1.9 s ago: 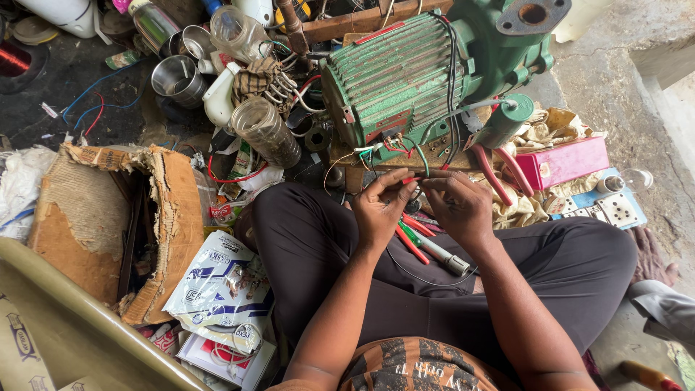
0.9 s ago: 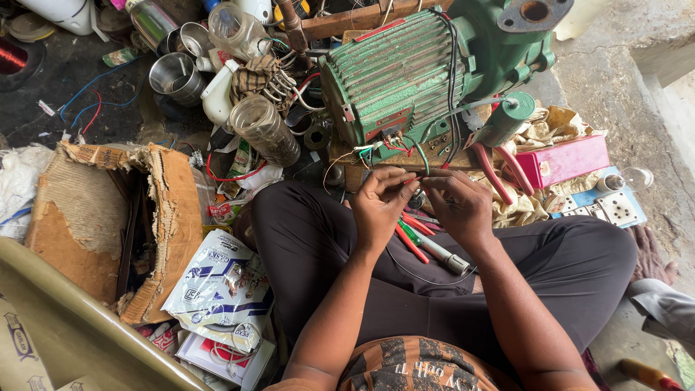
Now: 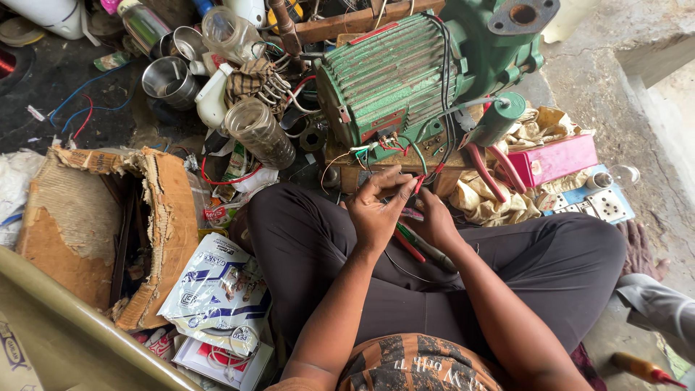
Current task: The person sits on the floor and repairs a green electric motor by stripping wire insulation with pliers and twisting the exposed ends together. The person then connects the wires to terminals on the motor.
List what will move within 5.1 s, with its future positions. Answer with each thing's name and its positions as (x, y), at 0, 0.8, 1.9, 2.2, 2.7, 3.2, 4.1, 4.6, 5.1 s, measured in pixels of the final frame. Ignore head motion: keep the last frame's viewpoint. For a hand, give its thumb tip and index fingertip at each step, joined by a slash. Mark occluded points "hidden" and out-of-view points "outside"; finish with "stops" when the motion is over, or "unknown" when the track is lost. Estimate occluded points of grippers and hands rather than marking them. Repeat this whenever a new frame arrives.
green cylindrical capacitor: (498, 118) (498, 118) (498, 118) (498, 118) (490, 131) (497, 121) (504, 128) stops
small black capacitor with leads: (414, 211) (428, 228) (411, 212) (410, 215) (411, 215) (411, 213) (410, 212) (407, 203) (403, 192)
left hand: (410, 185)/(400, 168) (419, 213)/(415, 204) (424, 217)/(411, 185) (419, 216)/(417, 201) (424, 217)/(421, 206) (421, 212)/(422, 202) (419, 209)/(418, 200) (420, 217)/(415, 200) (394, 205)/(387, 189)
right hand: (406, 218)/(418, 184) (448, 208)/(425, 199) (421, 224)/(420, 206) (508, 133)/(540, 115) (508, 117)/(504, 94) (497, 119)/(512, 89) (483, 138)/(521, 107) (395, 182)/(397, 149) (405, 216)/(404, 202)

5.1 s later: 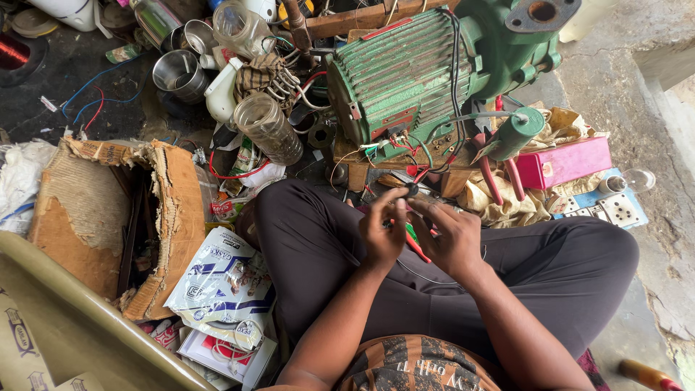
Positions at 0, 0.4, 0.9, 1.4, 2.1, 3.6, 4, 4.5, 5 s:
white-sleeved copper motor lead: (366, 147) (366, 147) (371, 146) (368, 152) (369, 150) (373, 150) (387, 167) stops
left hand: (401, 205)/(395, 188) (365, 211)/(348, 203) (375, 165)/(368, 154) (388, 175)/(386, 168) (368, 167)/(366, 156) (367, 157)/(356, 149) (386, 168)/(387, 157) (381, 171)/(379, 153) (386, 172)/(389, 156)
right hand: (412, 217)/(412, 202) (409, 235)/(409, 225) (405, 237)/(403, 228) (406, 236)/(404, 228) (393, 193)/(396, 172) (387, 199)/(392, 181) (396, 195)/(401, 180) (415, 189)/(417, 179) (409, 191)/(412, 184)

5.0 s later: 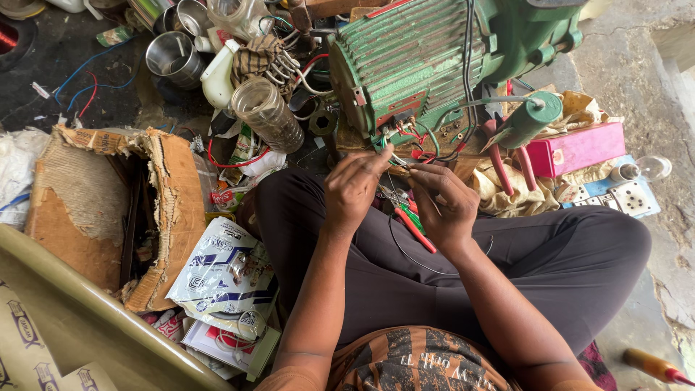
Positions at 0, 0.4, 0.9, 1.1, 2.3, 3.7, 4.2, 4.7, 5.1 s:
white-sleeved copper motor lead: (394, 156) (383, 146) (383, 157) (385, 155) (380, 138) stops
green-sleeved motor lead: (382, 142) (382, 142) (368, 141) (370, 154) (364, 143) stops
left hand: (387, 162)/(391, 144) (373, 161)/(386, 148) (354, 150)/(356, 142) (373, 158)/(369, 147) (393, 128)/(373, 112) (383, 152)/(397, 150) (377, 156)/(401, 137) (371, 154)/(393, 136) (374, 154)/(390, 139)
right hand: (412, 181)/(415, 174) (405, 181)/(407, 181) (401, 187)/(399, 182) (396, 189)/(396, 184) (405, 158)/(409, 146) (401, 163)/(390, 137) (399, 160)/(389, 136) (394, 163)/(388, 135) (394, 138)/(405, 141)

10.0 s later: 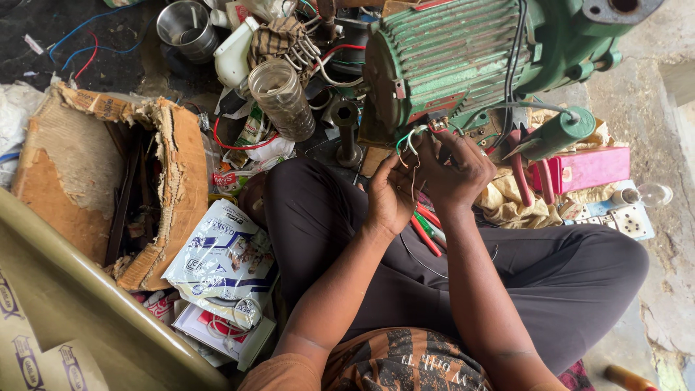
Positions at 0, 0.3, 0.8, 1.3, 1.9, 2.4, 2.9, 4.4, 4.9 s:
left hand: (394, 153)/(410, 144) (395, 151)/(411, 140) (385, 150)/(403, 142) (394, 153)/(410, 162) (410, 157)/(424, 133) (391, 155)/(412, 148) (392, 169)/(422, 162) (432, 187)/(459, 187) (439, 194)/(459, 190)
right hand: (427, 136)/(437, 134) (428, 140)/(441, 136) (422, 150)/(433, 145) (431, 137)/(439, 136) (433, 141)/(437, 136) (445, 182)/(450, 175) (449, 213)/(455, 208) (435, 232)/(433, 219) (434, 233)/(435, 220)

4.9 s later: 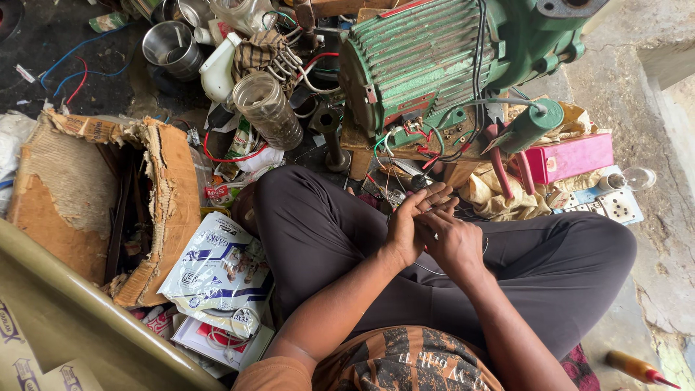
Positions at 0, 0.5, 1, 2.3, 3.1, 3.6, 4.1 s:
white-sleeved copper motor lead: (387, 142) (387, 142) (387, 142) (387, 142) (387, 142) (395, 137) (398, 159)
left hand: (421, 191)/(442, 186) (421, 190)/(442, 185) (420, 187)/(438, 184) (410, 188)/(424, 189) (411, 175)/(412, 176) (410, 166)/(406, 157) (399, 167)/(391, 142)
right hand: (420, 230)/(420, 217) (421, 231)/(423, 218) (466, 162)/(468, 161) (455, 167)/(467, 141) (426, 202)/(429, 192) (422, 210)/(424, 196) (404, 177)/(406, 160)

